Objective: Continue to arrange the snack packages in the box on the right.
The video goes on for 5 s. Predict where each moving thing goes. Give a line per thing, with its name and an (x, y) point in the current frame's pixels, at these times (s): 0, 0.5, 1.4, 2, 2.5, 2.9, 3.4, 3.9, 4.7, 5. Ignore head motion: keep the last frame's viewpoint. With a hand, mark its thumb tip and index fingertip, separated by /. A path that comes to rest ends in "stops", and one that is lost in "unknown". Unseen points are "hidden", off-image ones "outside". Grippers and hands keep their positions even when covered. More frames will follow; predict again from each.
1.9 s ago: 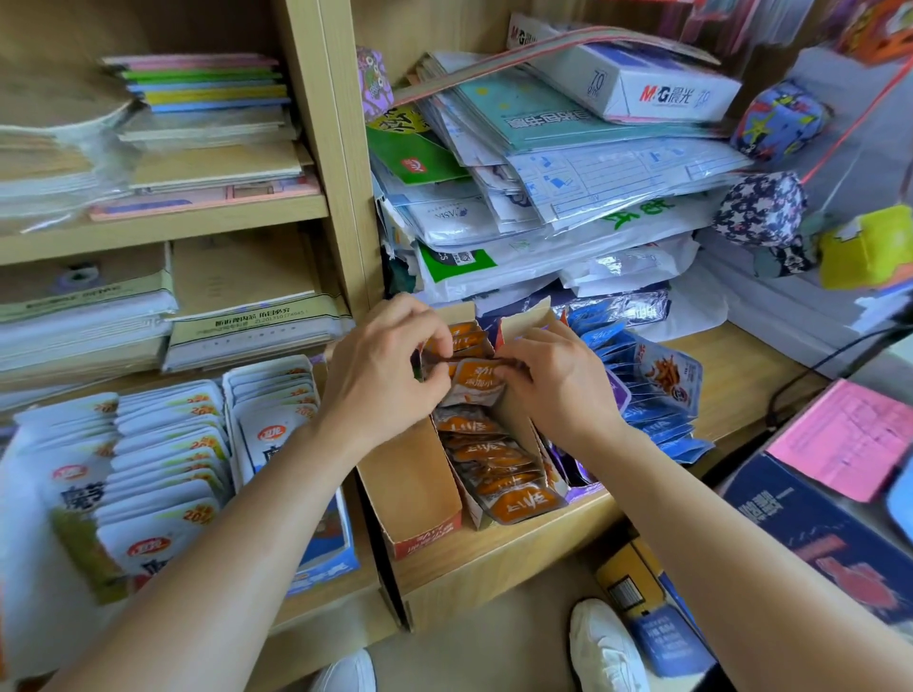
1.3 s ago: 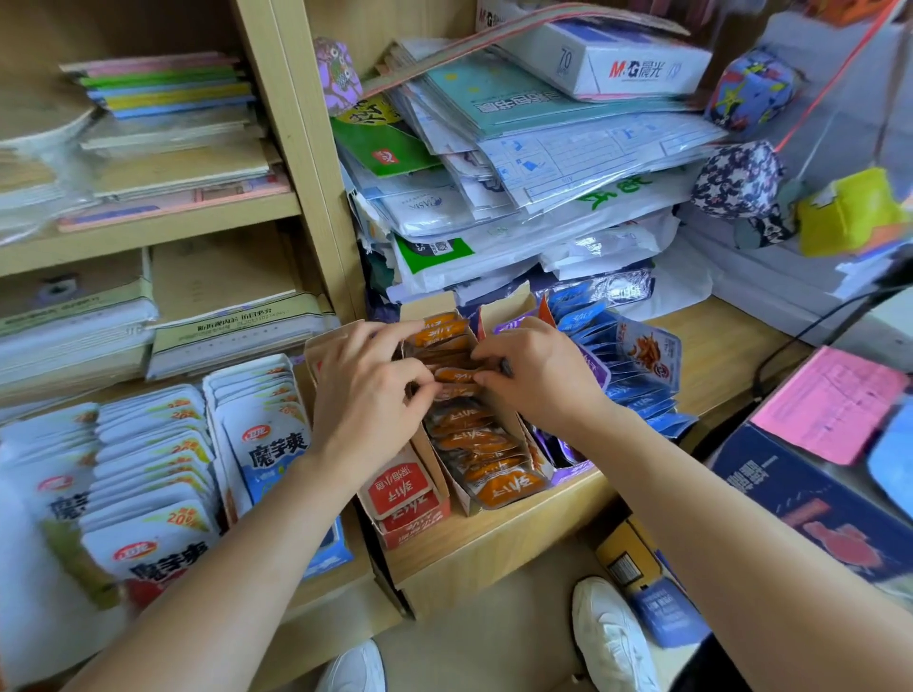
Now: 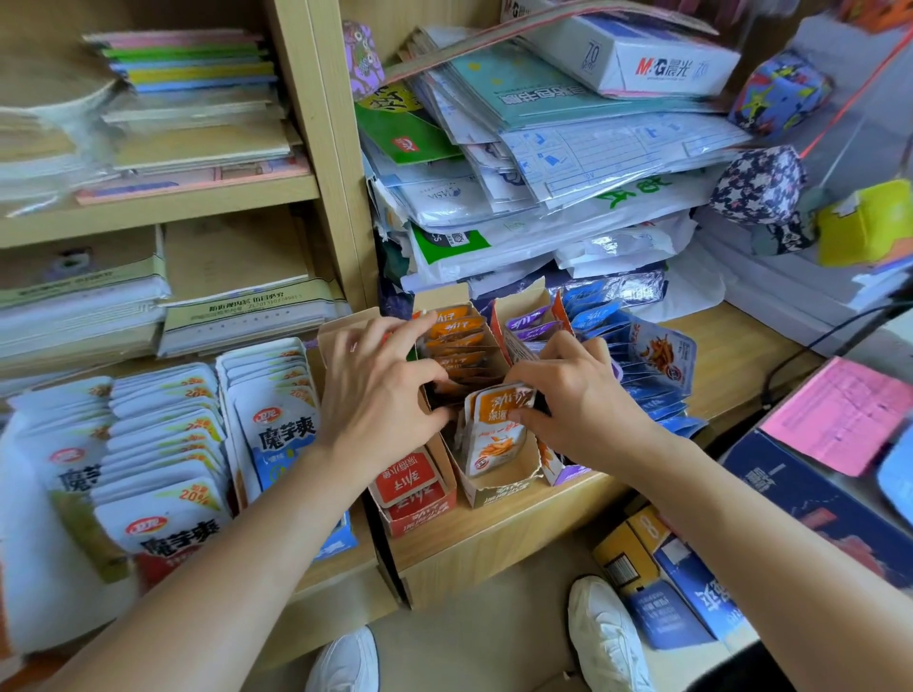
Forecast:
bunch of orange snack packets: (494, 427) (493, 406) (508, 452) (517, 457) (514, 460) (524, 459) (523, 459) (520, 469) stops
stack of orange snack packets: (461, 342) (458, 333) (465, 365) (488, 403) (472, 393) (472, 393) (472, 393) (478, 401) (475, 399) (479, 407)
left hand: (450, 418)/(441, 391) (438, 381)/(438, 377) (473, 396)/(466, 396) (481, 413)/(471, 410) (439, 437)/(480, 415) (473, 429)/(478, 419) (521, 439)/(492, 414) (469, 416)/(469, 397) (476, 424)/(482, 386) (488, 451)/(492, 377)
right hand: (510, 415)/(508, 385) (515, 406)/(515, 372) (510, 468)/(495, 332) (519, 475)/(512, 361) (526, 474)/(507, 406) (538, 471)/(561, 395) (532, 475)/(544, 376) (535, 495)/(516, 446) (538, 498)/(508, 441) (541, 501)/(511, 447)

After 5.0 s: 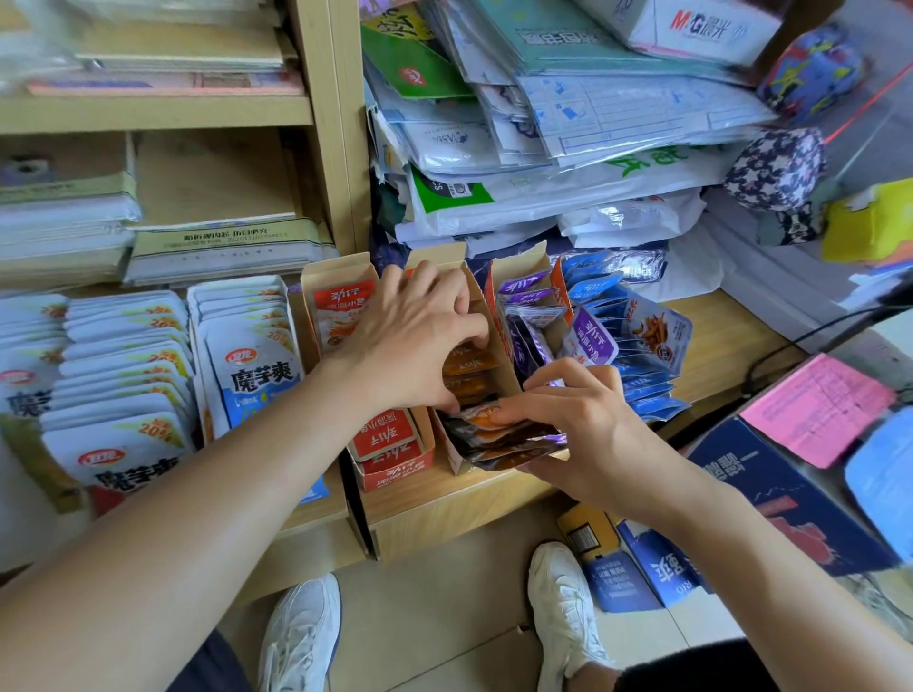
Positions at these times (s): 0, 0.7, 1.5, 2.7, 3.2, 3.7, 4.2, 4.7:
bunch of orange snack packets: (502, 435) (498, 433) (494, 431) (487, 419) (487, 412) (471, 388) (471, 397) (467, 405)
stack of orange snack packets: (466, 368) (464, 362) (459, 342) (462, 325) (457, 327) (449, 292) (444, 303) (446, 304)
left hand: (470, 414)/(482, 339) (466, 407)/(478, 364) (462, 399)/(461, 347) (441, 279)/(432, 291) (457, 320)/(468, 268) (423, 293)/(441, 270) (416, 301)/(428, 286) (439, 372)/(417, 318)
right hand: (520, 467)/(495, 411) (515, 466)/(489, 420) (509, 464)/(490, 426) (509, 444)/(488, 398) (499, 425)/(481, 365) (477, 382)/(490, 299) (475, 383)/(468, 284) (466, 388)/(472, 286)

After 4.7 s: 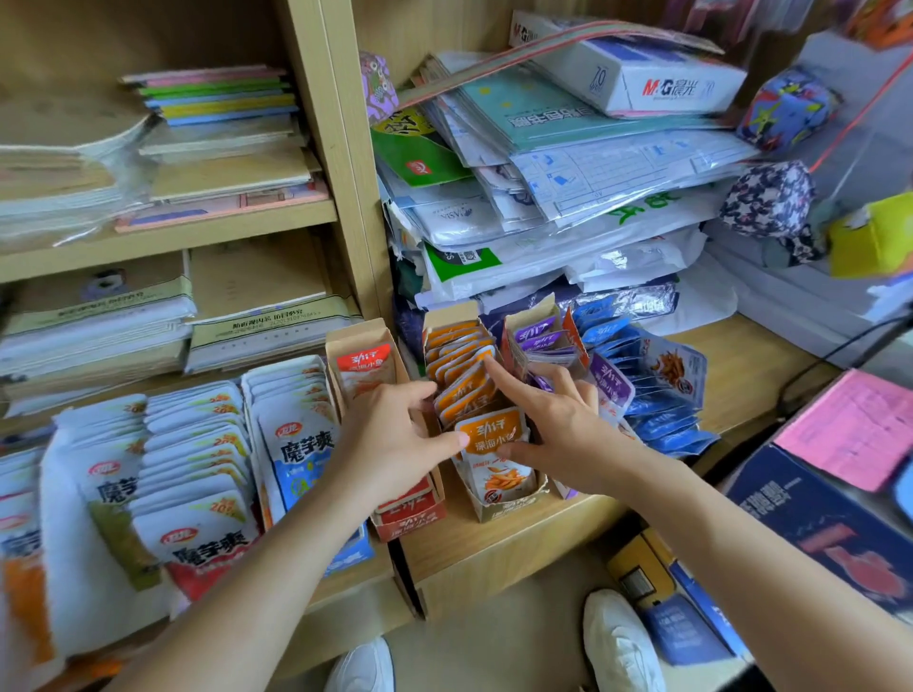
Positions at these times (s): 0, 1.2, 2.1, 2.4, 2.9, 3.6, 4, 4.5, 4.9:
left hand: (467, 428)/(442, 379) (472, 436)/(455, 402) (478, 418)/(448, 393) (475, 427)/(451, 400) (466, 420)/(446, 401) (458, 430)/(447, 417) (456, 386)/(452, 407) (453, 436)/(460, 420) (477, 438)/(471, 448)
right hand: (494, 440)/(489, 345) (525, 429)/(526, 424) (556, 428)/(565, 432) (518, 437)/(514, 396) (513, 433)/(522, 357) (521, 441)/(509, 364) (523, 441)/(535, 358) (519, 433)/(530, 360) (526, 434)/(530, 399)

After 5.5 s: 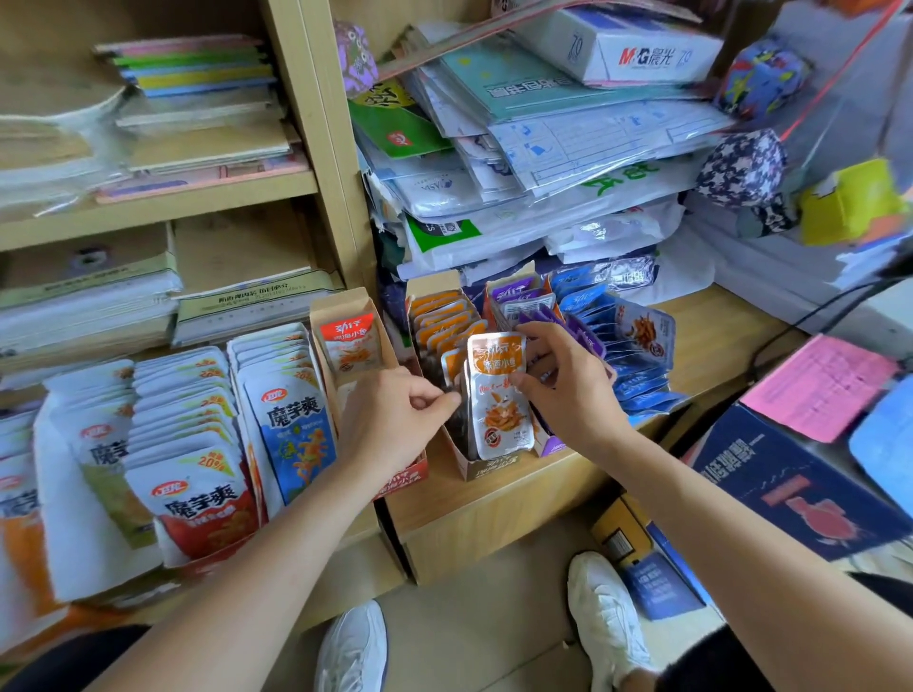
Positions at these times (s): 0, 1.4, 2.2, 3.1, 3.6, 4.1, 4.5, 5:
bunch of orange snack packets: (498, 397) (492, 392) (492, 394) (491, 417) (499, 427) (503, 431) (517, 403) (516, 402)
left hand: (455, 388)/(445, 398) (484, 388)/(453, 364) (478, 401)/(451, 379) (465, 369)/(463, 372) (468, 385)/(468, 353) (467, 358)/(462, 350) (449, 354)/(429, 351) (470, 409)/(482, 369)
right hand: (518, 372)/(518, 328) (505, 380)/(503, 322) (507, 388)/(503, 304) (501, 387)/(487, 346) (507, 422)/(508, 394) (514, 431)/(495, 398) (530, 398)/(527, 380) (532, 398)/(524, 363)

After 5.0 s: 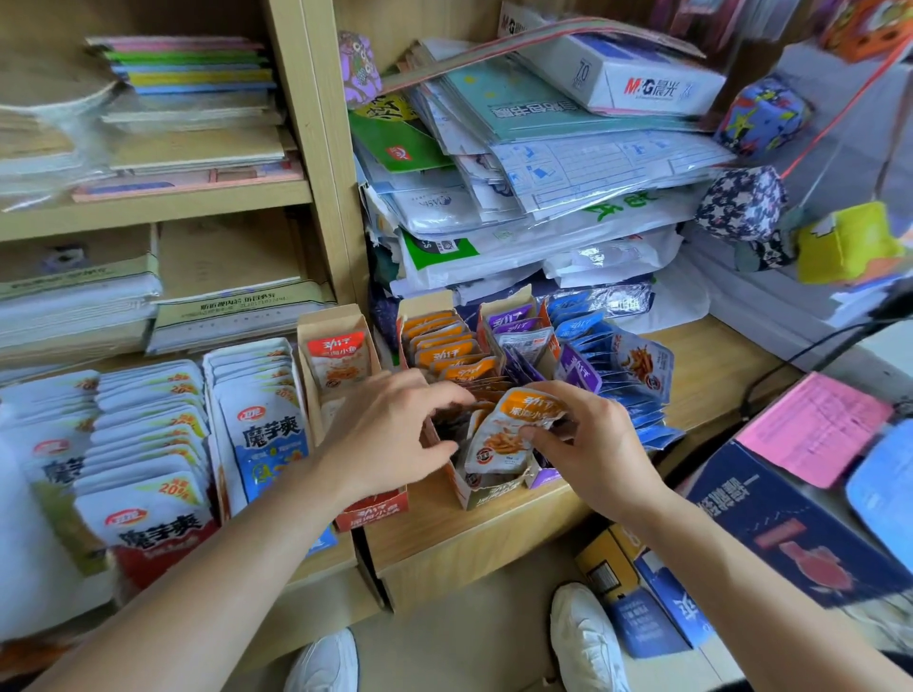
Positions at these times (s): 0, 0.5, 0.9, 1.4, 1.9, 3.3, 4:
bunch of orange snack packets: (508, 432) (512, 439) (504, 434) (491, 447) (481, 451) (472, 444) (480, 441)
single orange snack packet: hidden hidden (499, 385) (478, 381) (478, 390) (387, 340) (470, 445)
left hand: (460, 438)/(474, 395) (468, 406)/(471, 405) (463, 374)/(443, 396) (443, 382)/(439, 393) (449, 395)/(424, 372) (357, 352)/(359, 313) (480, 420)/(455, 416)
right hand: (525, 429)/(518, 391) (533, 435)/(532, 409) (525, 436)/(523, 401) (506, 447)/(520, 355) (492, 443)/(512, 352) (493, 424)/(492, 390) (507, 419)/(484, 397)

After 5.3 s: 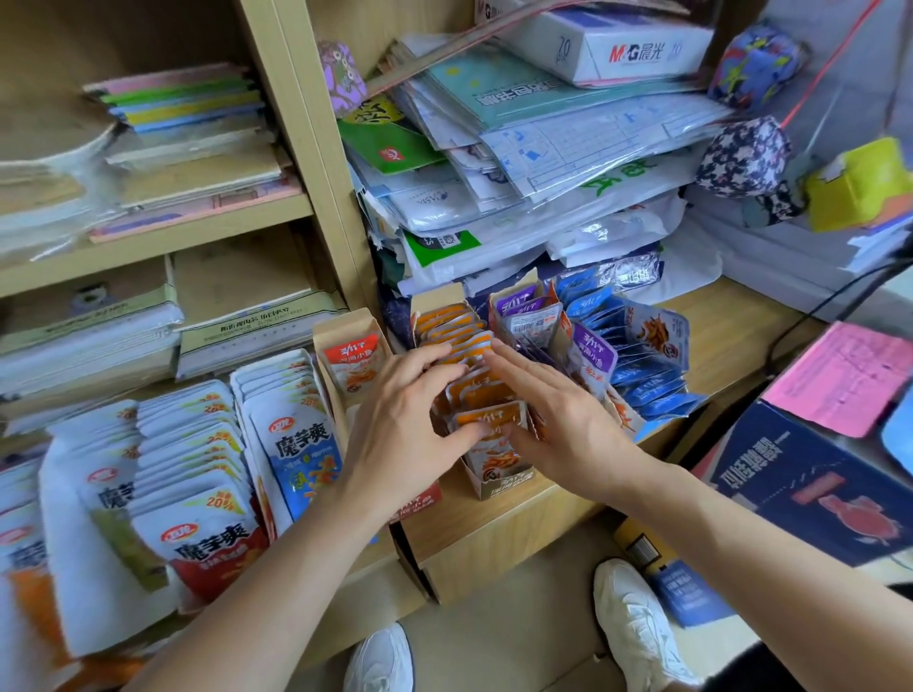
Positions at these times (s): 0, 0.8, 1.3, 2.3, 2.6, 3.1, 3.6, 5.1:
bunch of red snack packets: (382, 465) (382, 465) (382, 465) (382, 465) (382, 465) (375, 480) (392, 477) (373, 418)
left hand: (487, 425)/(462, 363) (438, 377)/(443, 363) (451, 465)/(425, 393) (470, 488)/(463, 401) (370, 409)/(386, 370) (414, 478)/(383, 452) (414, 485)/(394, 458) (405, 427)/(412, 406)
right hand: (508, 423)/(489, 345) (487, 438)/(495, 345) (491, 463)/(515, 363) (502, 483)/(515, 377) (484, 449)/(472, 391) (455, 579)/(414, 520) (459, 596)/(445, 562) (461, 580)/(430, 535)

